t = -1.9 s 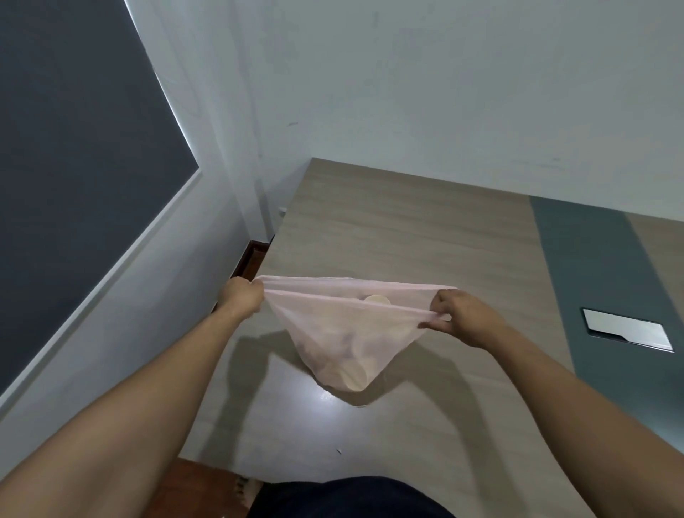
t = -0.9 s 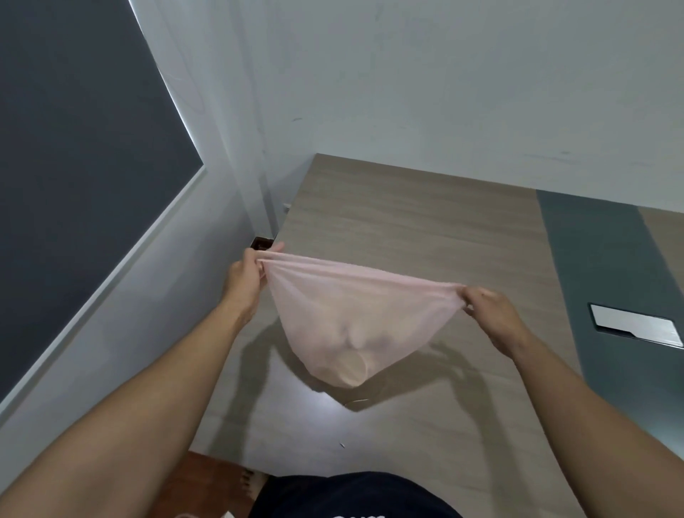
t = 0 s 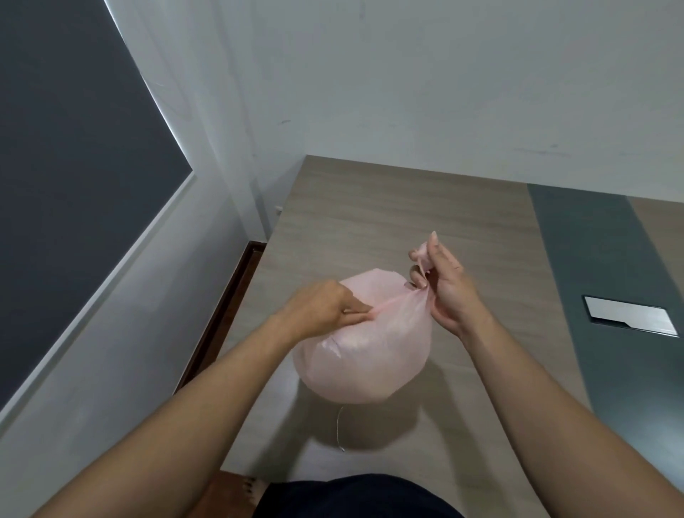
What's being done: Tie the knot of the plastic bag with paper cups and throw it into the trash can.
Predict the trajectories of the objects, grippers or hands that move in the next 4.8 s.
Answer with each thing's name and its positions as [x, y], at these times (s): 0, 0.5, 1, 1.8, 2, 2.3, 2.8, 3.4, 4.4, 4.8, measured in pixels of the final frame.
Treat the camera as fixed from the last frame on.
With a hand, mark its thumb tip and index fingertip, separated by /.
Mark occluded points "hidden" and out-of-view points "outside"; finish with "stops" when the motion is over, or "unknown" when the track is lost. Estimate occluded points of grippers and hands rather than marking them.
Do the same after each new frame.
pink plastic bag of paper cups: [366, 344] [356, 353] [351, 343] [374, 340] [365, 353] [360, 353] [352, 351] [356, 340] [358, 363] [356, 371]
left hand: [373, 313]/[378, 307] [392, 296]/[382, 309] [374, 265]/[377, 267] [322, 260]/[327, 245] [333, 246]/[339, 231] [350, 249]/[352, 231] [348, 244]/[351, 226] [316, 247]/[345, 264] [377, 284]/[380, 275] [370, 282]/[383, 292]
right hand: [428, 237]/[422, 257] [379, 262]/[369, 274] [364, 284]/[359, 263] [395, 251]/[401, 277] [357, 300]/[365, 291] [353, 301]/[369, 318] [345, 289]/[362, 311] [377, 270]/[363, 278] [369, 308]/[352, 325] [376, 277]/[362, 320]

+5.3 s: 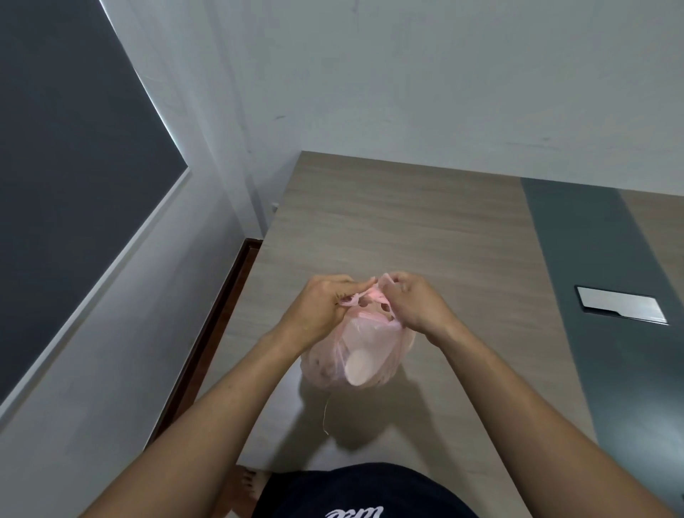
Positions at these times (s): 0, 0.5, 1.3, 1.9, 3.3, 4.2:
pink plastic bag of paper cups: [357, 344] [363, 351] [363, 369] [359, 360] [311, 363] [314, 382]
left hand: [357, 303]/[371, 278] [364, 282]/[362, 292] [353, 292]/[356, 290] [331, 291]/[351, 313] [316, 331]/[320, 337] [315, 352]/[320, 347]
right hand: [384, 277]/[381, 291] [370, 275]/[359, 309] [367, 301]/[352, 278] [382, 293]/[375, 319] [350, 334]/[337, 329] [346, 341]/[335, 353]

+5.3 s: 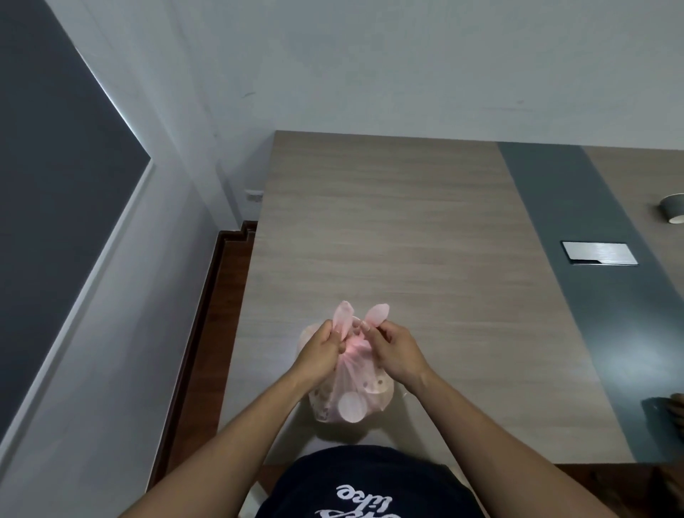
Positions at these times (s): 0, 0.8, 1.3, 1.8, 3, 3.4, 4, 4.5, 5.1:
pink plastic bag of paper cups: [351, 374] [355, 375] [361, 375] [362, 369] [358, 377] [350, 369] [352, 379] [351, 386] [357, 436]
left hand: [340, 327]/[348, 336] [351, 319]/[356, 304] [360, 326]/[354, 331] [360, 317]/[356, 321] [341, 341]/[343, 329] [335, 327]/[331, 329] [351, 351]/[345, 329] [351, 381]/[357, 377] [359, 430]/[364, 417]
right hand: [364, 323]/[360, 338] [367, 326]/[357, 341] [372, 309]/[374, 336] [370, 314]/[382, 345] [356, 330]/[349, 324] [372, 333]/[368, 350] [381, 342]/[375, 360] [363, 387]/[371, 377] [372, 437]/[377, 425]

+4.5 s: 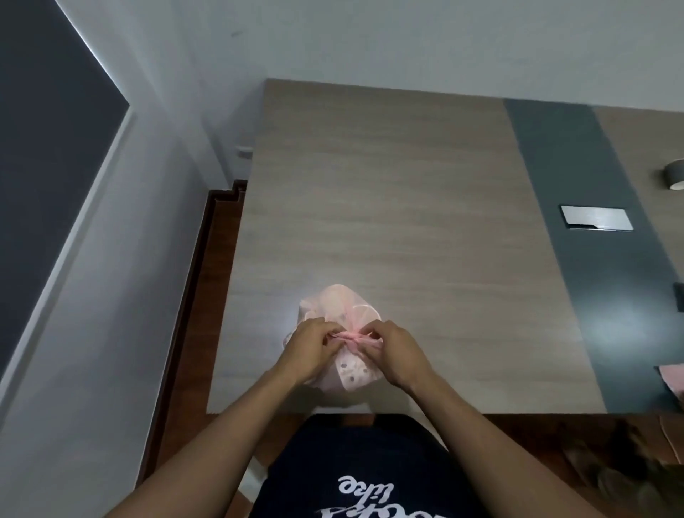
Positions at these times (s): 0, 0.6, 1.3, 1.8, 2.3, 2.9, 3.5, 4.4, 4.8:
pink plastic bag of paper cups: [342, 342] [340, 375] [301, 492] outside outside outside outside outside outside
left hand: [342, 337]/[348, 333] [349, 382]/[354, 370] outside outside outside outside outside outside outside
right hand: [353, 342]/[362, 333] [361, 389]/[366, 378] outside/[330, 513] outside outside outside outside outside outside

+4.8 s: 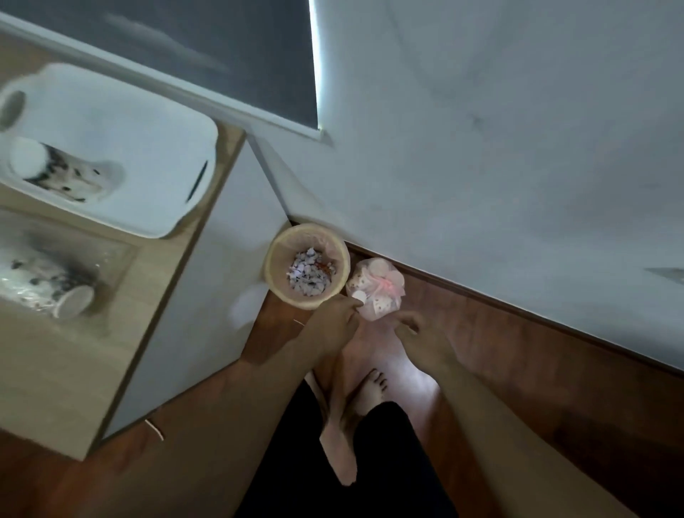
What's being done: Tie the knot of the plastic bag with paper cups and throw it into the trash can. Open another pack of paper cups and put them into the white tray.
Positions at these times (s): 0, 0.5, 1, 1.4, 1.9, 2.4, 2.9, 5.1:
clear plastic sleeve of paper cups: [12, 259] [12, 259] [12, 259] [12, 259] [12, 259] [12, 259] [12, 259] outside
left hand: [350, 320]/[356, 314] [314, 358]/[326, 345] [269, 399]/[286, 375] [189, 509]/[210, 475] outside outside outside unknown
right hand: [396, 325]/[391, 320] [398, 367]/[400, 346] [334, 422]/[341, 390] outside/[265, 483] outside/[13, 507] outside outside outside

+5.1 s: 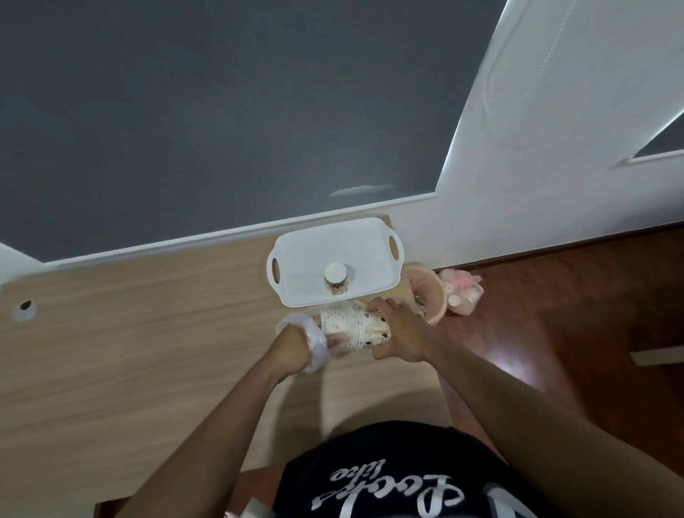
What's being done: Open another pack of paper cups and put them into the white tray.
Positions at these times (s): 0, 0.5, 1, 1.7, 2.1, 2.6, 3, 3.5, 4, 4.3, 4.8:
clear plastic sleeve of paper cups: [344, 329] [345, 328] [335, 328] [339, 319] [338, 330] [342, 341] [357, 340] [338, 350] [339, 360] [336, 354] [330, 354]
short stack of patterned paper cups: [336, 328] [319, 332] [295, 332] [290, 317] [294, 326] [310, 326] [284, 308] [304, 293] [343, 256] [335, 257] [345, 272]
right hand: [374, 357]/[369, 312] [380, 354]/[377, 309] [371, 353]/[369, 312] [369, 345]/[375, 302] [366, 358]/[366, 316] [340, 363]/[340, 315] [344, 354]/[350, 310] [315, 277]/[319, 280] [347, 245]/[360, 244] [329, 261]/[342, 238] [335, 276]/[345, 256]

